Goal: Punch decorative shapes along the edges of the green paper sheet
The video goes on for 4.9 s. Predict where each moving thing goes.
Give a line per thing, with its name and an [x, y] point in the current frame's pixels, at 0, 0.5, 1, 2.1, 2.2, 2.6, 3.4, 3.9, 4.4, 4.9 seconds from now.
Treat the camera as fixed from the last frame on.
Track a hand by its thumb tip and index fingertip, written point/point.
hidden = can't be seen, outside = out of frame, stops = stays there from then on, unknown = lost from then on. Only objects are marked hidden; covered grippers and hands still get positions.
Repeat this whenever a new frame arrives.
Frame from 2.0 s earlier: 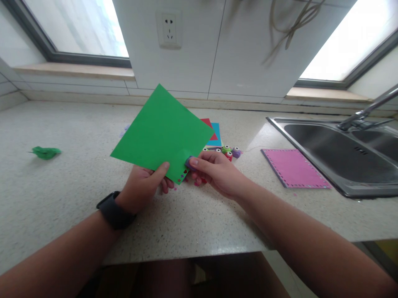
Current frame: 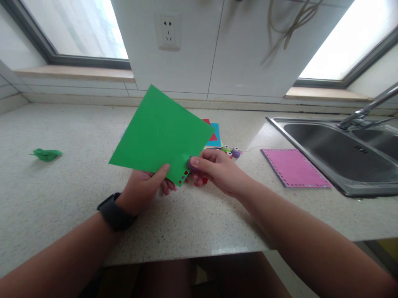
green paper sheet: [160, 135] [158, 134] [175, 143] [185, 154] [185, 155] [189, 147] [197, 130] [196, 130] [186, 144] [178, 148]
purple craft punch: [191, 164] [216, 153] [225, 157] hidden hidden [220, 168] stops
left hand: [171, 165]/[171, 185] [167, 162]/[166, 177] [171, 168]/[168, 173] [174, 173]/[180, 170] [175, 173]/[178, 173] [173, 171]/[170, 179] [160, 158]/[176, 167] [164, 160]/[180, 171] [172, 169]/[183, 181] [179, 175]/[175, 183]
right hand: [188, 159]/[194, 169] [213, 149]/[217, 158] [218, 162]/[224, 165] [215, 147]/[220, 162] [211, 157]/[220, 166] [214, 151]/[218, 158] [217, 143]/[224, 152] [216, 144]/[222, 151] [210, 150]/[214, 156] [212, 145]/[209, 151]

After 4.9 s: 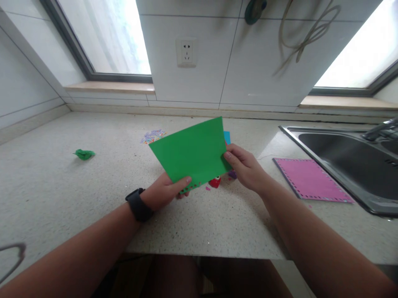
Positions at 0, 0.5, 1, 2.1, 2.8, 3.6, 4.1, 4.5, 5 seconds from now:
green paper sheet: [193, 154] [162, 136] [166, 137] [174, 139] [174, 141] [178, 143] stops
lime green craft punch: hidden [215, 159] [213, 161] [207, 163] [204, 165] [202, 167] stops
left hand: [194, 178]/[189, 186] [177, 158]/[180, 172] [180, 160]/[183, 175] [183, 164]/[186, 185] [184, 166]/[186, 187] [187, 168]/[187, 186] stops
right hand: [224, 152]/[221, 158] [217, 157]/[214, 153] [214, 164]/[214, 158] [207, 163]/[203, 163] [203, 165]/[202, 167] [200, 166]/[199, 171] stops

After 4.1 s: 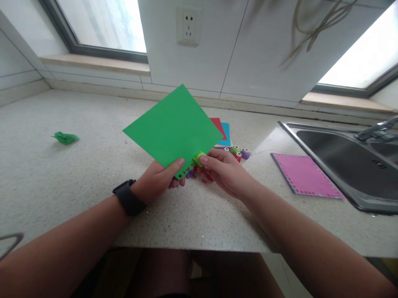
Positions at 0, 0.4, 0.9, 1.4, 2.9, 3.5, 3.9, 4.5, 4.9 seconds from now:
green paper sheet: [175, 132] [175, 131] [174, 131] [174, 131] [172, 132] [170, 131] [170, 132] [168, 130] [166, 127]
lime green craft punch: [200, 159] [199, 159] [199, 159] [199, 159] [199, 156] [199, 156] [199, 156] [202, 156] [218, 147]
right hand: [198, 157]/[199, 165] [198, 157]/[198, 166] [198, 157]/[197, 164] [197, 156]/[199, 164] [198, 150]/[204, 166] [198, 151]/[203, 166] [198, 151]/[203, 165] [200, 152]/[204, 165] [218, 140]/[214, 151]

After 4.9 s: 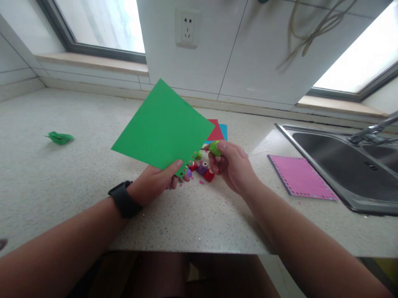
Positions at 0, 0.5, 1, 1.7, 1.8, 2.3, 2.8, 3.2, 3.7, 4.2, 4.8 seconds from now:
lime green craft punch: [215, 148] [224, 154] [222, 157] [222, 161] [222, 161] [222, 161] [222, 161] [222, 161] hidden hidden hidden
red craft punch: [209, 175] [209, 175] [209, 175] [210, 173] [209, 173] [206, 168] [205, 170] [205, 170] [205, 168] [215, 152] [213, 148]
left hand: [182, 161]/[183, 181] [178, 159]/[187, 166] [170, 151]/[183, 152] [167, 151]/[174, 163] [167, 152]/[174, 165] [167, 152]/[174, 164] [168, 152]/[173, 165] [167, 152]/[177, 160] [167, 152]/[175, 164] [170, 154]/[177, 167] [170, 155]/[177, 172]
right hand: [215, 142]/[211, 152] [216, 154]/[223, 163] [220, 156]/[221, 159] [209, 178]/[205, 160] [209, 179]/[204, 160] [205, 173]/[202, 158] [212, 164]/[211, 164] [229, 146]/[221, 146] [201, 175]/[208, 166] [212, 159]/[209, 149] [211, 150]/[208, 146]

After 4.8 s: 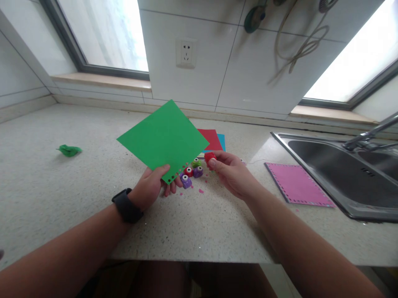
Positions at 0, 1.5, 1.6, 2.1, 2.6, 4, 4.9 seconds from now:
green paper sheet: [165, 141] [165, 140] [164, 140] [163, 138] [166, 140] [174, 146] [173, 146]
red craft punch: [210, 159] [209, 161] [209, 162] [208, 165] [207, 166] [198, 169] [197, 170]
left hand: [171, 165]/[178, 181] [174, 167]/[178, 185] [173, 166]/[178, 185] [171, 166]/[177, 184] [173, 167]/[179, 188] [179, 171]/[181, 188] [180, 172]/[182, 188]
right hand: [208, 161]/[206, 156] [202, 169]/[208, 160] [201, 170]/[208, 160] [202, 172]/[208, 164] [202, 171]/[202, 166] [196, 166]/[197, 176] [195, 167]/[199, 178]

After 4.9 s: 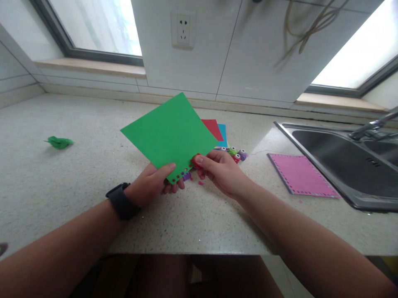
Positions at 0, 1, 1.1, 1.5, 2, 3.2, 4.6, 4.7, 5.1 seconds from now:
red craft punch: [197, 161] [196, 159] [196, 160] [196, 159] [197, 158] [197, 159] [217, 147] [218, 151] [219, 156]
left hand: [178, 163]/[181, 180] [177, 164]/[180, 183] [177, 164]/[180, 182] [177, 163]/[180, 181] [178, 164]/[181, 182] [179, 164]/[181, 182] [174, 163]/[185, 172] [172, 163]/[184, 169] [167, 166]/[186, 162]
right hand: [194, 158]/[199, 169] [194, 155]/[198, 166] [194, 155]/[197, 166] [194, 154]/[199, 167] [195, 152]/[199, 166] [194, 154]/[199, 164] [216, 140]/[213, 151] [214, 145]/[215, 154] [211, 159]/[221, 167]

